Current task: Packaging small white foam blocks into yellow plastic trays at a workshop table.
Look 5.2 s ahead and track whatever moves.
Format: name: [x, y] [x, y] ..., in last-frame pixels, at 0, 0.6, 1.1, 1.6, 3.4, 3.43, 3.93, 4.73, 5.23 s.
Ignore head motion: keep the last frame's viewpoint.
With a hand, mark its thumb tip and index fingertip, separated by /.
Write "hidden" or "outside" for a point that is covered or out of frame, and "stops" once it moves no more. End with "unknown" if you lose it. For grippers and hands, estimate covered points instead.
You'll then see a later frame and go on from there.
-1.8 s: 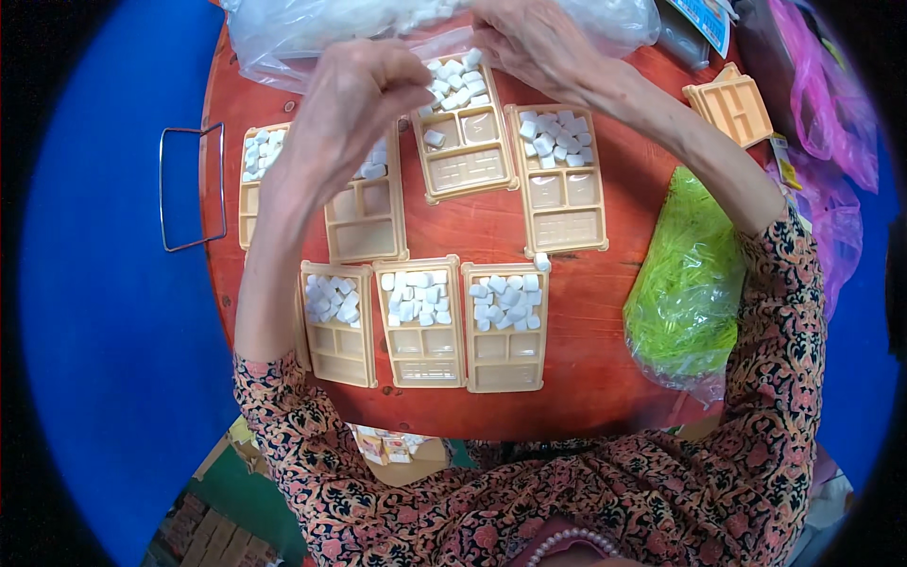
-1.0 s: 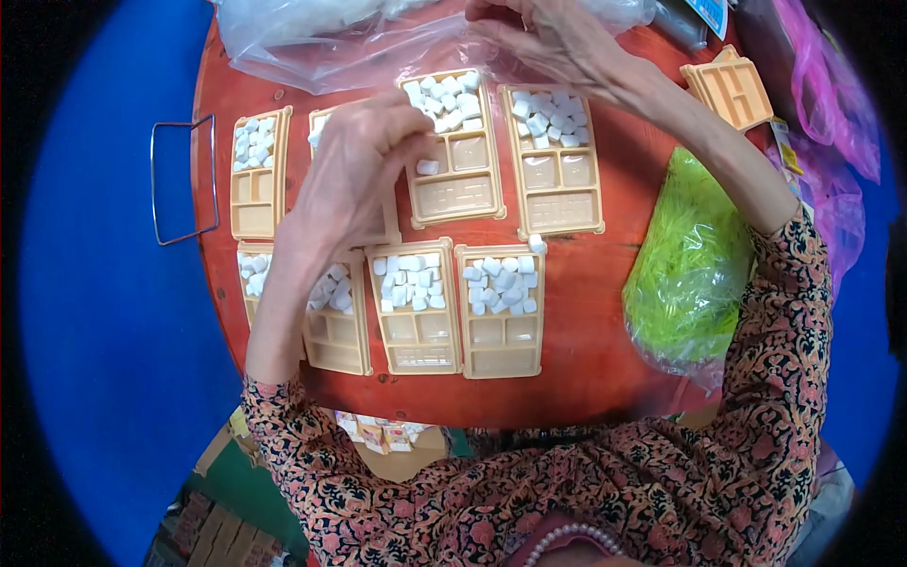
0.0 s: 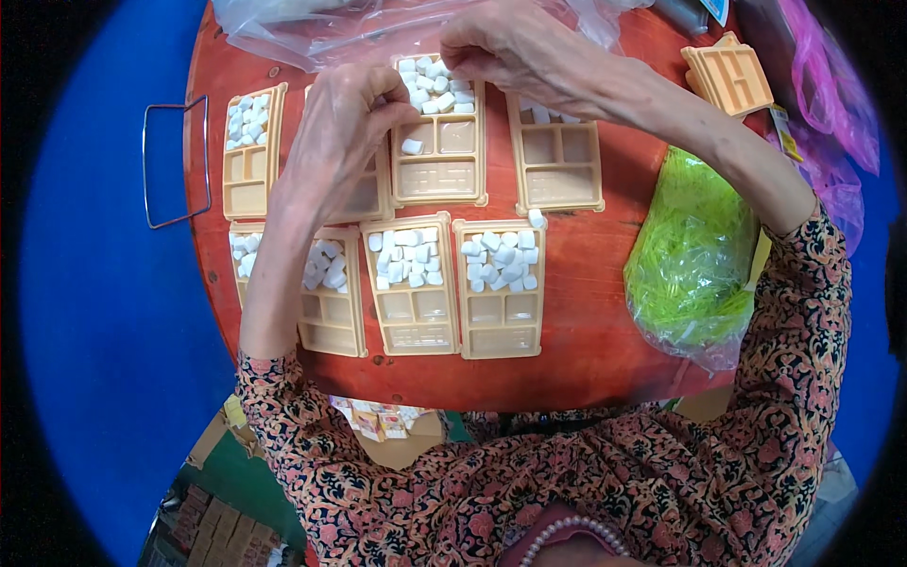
yellow plastic tray with foam blocks: [557, 142] [557, 142] [557, 142] [557, 142] [557, 159] [555, 159] [569, 166] [542, 148] [542, 148]
left hand: [411, 112]/[397, 105] [418, 110]/[400, 107] [487, 114]/[484, 103] [513, 112]/[517, 98] [524, 177]/[544, 124] [524, 178]/[543, 124] [535, 168]/[541, 107] [315, 107]/[314, 90] [354, 110]/[352, 97]

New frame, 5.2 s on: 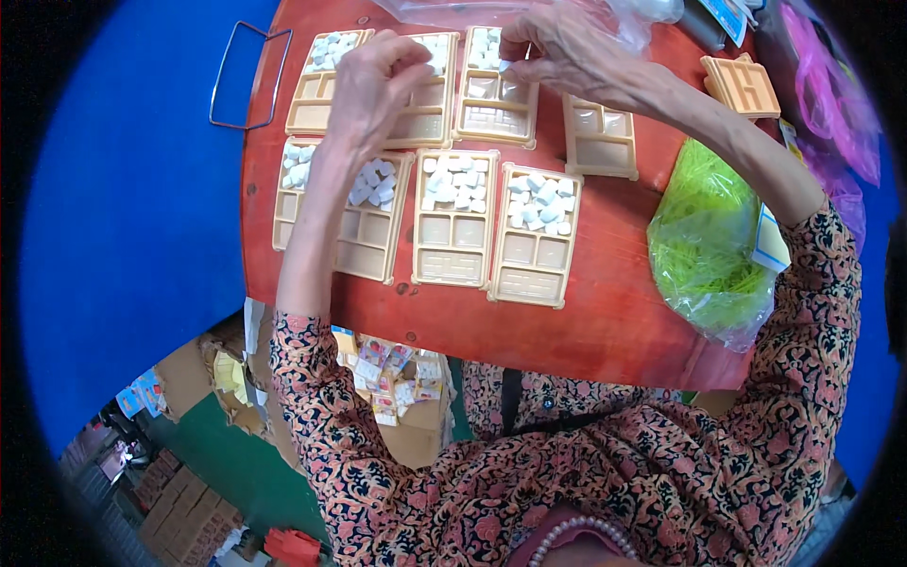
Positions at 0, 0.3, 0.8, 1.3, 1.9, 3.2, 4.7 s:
left hand: [420, 69]/[420, 58] [420, 76]/[419, 66] [382, 59]/[381, 49] [418, 37]/[423, 26] [410, 58]/[418, 44] [404, 55]/[417, 34] [366, 70]/[369, 60]
right hand: [516, 70]/[521, 62] [511, 79]/[517, 65] [498, 74]/[504, 62] [487, 68]/[504, 51] [452, 44]/[458, 35] [435, 29]/[449, 28] [428, 54]/[429, 44]

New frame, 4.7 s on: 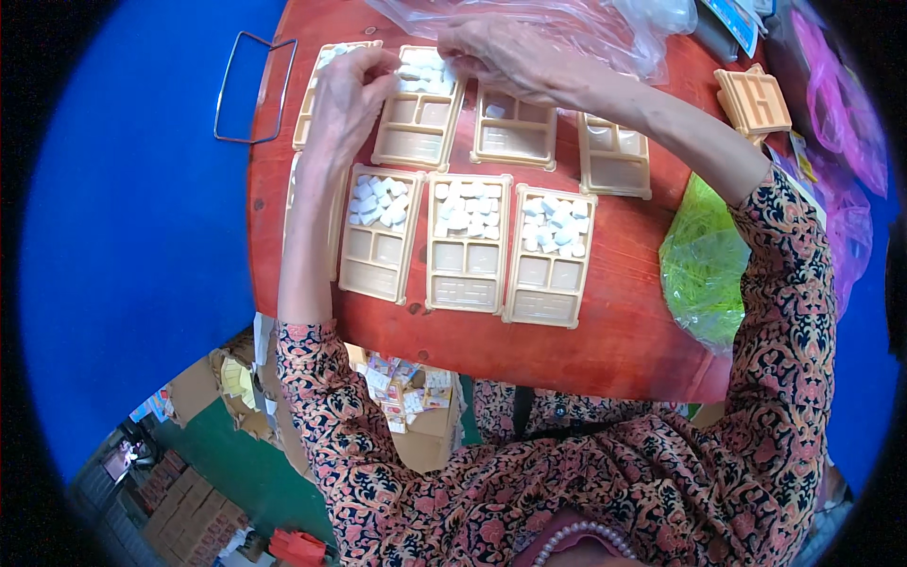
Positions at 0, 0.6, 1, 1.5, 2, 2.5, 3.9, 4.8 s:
left hand: [390, 76]/[392, 65] [391, 80]/[391, 71] [395, 66]/[393, 56] [405, 63]/[403, 54] [450, 91]/[426, 49] [466, 119]/[420, 50] [403, 86]/[356, 34] [504, 156]/[506, 85]
right hand: [455, 64]/[456, 52] [419, 71]/[407, 66] [432, 45]/[429, 27] [440, 45]/[447, 37] [446, 44]/[451, 37] [450, 44]/[459, 43] outside [549, 79]/[546, 70]

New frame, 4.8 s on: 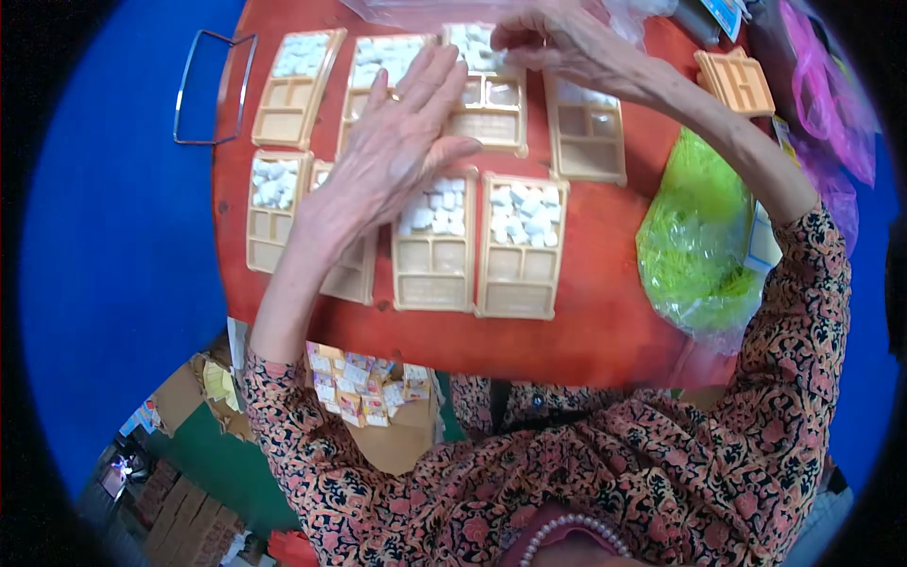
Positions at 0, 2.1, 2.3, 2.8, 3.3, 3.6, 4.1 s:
yellow plastic tray with foam blocks: [585, 118] [585, 118] [585, 118] [585, 118] [585, 118] [585, 118] [544, 91]
small white foam block: hidden [502, 130] [466, 146] hidden hidden hidden hidden
left hand: [464, 138]/[464, 61] [377, 217]/[361, 154] [403, 231]/[384, 158] [413, 229]/[381, 156] [414, 229]/[378, 153] [418, 228]/[380, 145] [496, 143]/[486, 63]
right hand: [514, 54]/[510, 44] [509, 136]/[516, 129] [471, 153]/[481, 142] [407, 179]/[413, 164] [413, 185]/[395, 172] [493, 86]/[458, 42] [548, 108]/[527, 46]

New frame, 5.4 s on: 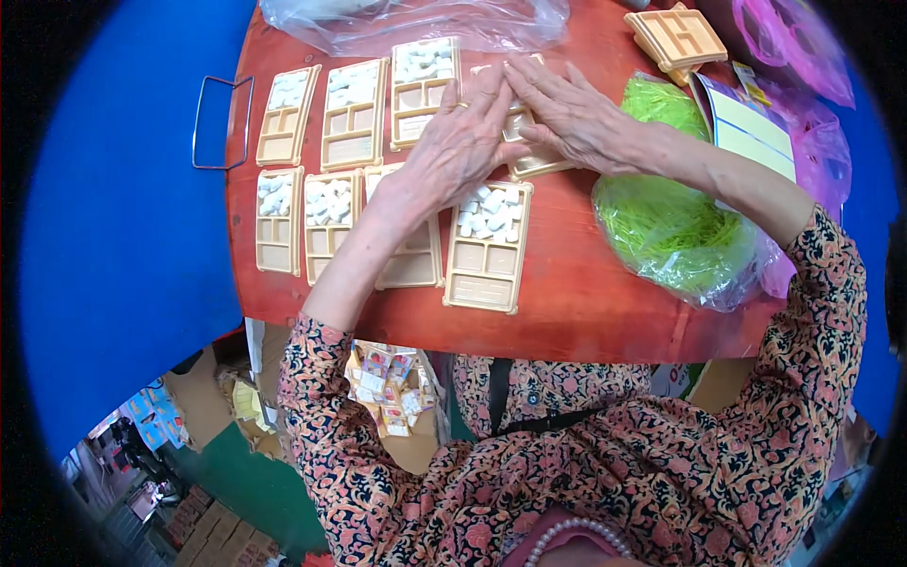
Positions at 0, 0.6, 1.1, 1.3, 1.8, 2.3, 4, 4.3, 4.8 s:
yellow plastic tray with foam blocks: [424, 91] [437, 93] [432, 98] [432, 102] [423, 113] stops
clear plastic bag of foam blocks: [414, 17] [414, 17] [414, 17] [414, 17] [409, 2] outside hidden hidden hidden
left hand: [525, 148]/[505, 79] [445, 95]/[419, 57] [441, 114]/[420, 73] [448, 113]/[425, 69] [392, 62]/[392, 51] [381, 28]/[379, 2] [494, 275]/[473, 211] stops
right hand: [524, 135]/[510, 67] [461, 112]/[444, 56] [445, 130]/[426, 69] [445, 133]/[426, 68] [483, 36]/[464, 22] outside [522, 252]/[483, 209] [518, 243]/[480, 201] [512, 259]/[478, 202]

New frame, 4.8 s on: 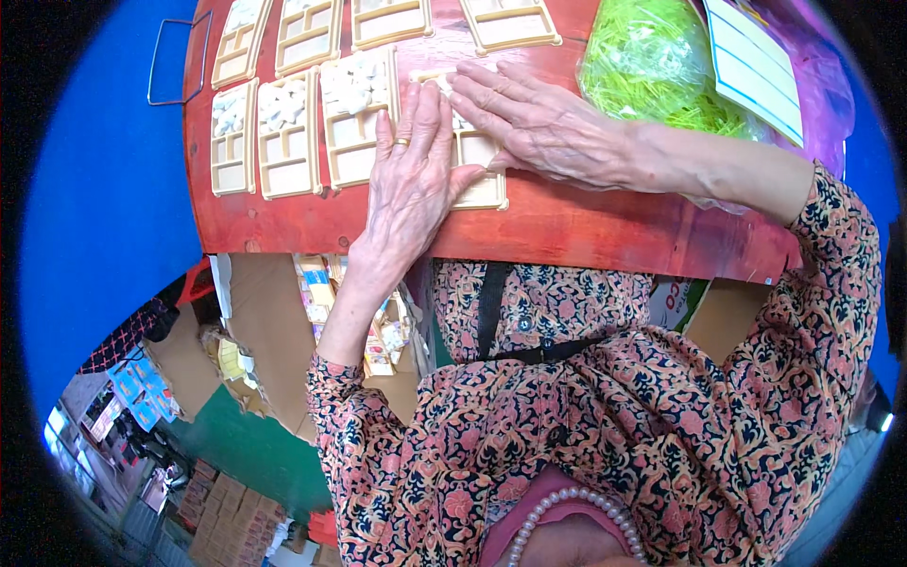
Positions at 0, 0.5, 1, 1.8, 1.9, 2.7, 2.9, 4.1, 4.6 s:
left hand: [475, 172]/[445, 99] [482, 176]/[453, 89] [458, 173]/[436, 93] [463, 184]/[440, 103] [468, 188]/[444, 105] [462, 174]/[436, 102] [457, 171]/[430, 99] [463, 167]/[428, 88] [478, 182]/[445, 97]
right hand: [496, 158]/[454, 91] [508, 151]/[466, 84] [506, 150]/[459, 94] [504, 152]/[451, 101] [504, 153]/[448, 107] [495, 153]/[447, 102] [499, 151]/[451, 102] [507, 166]/[443, 101] [512, 167]/[453, 99]

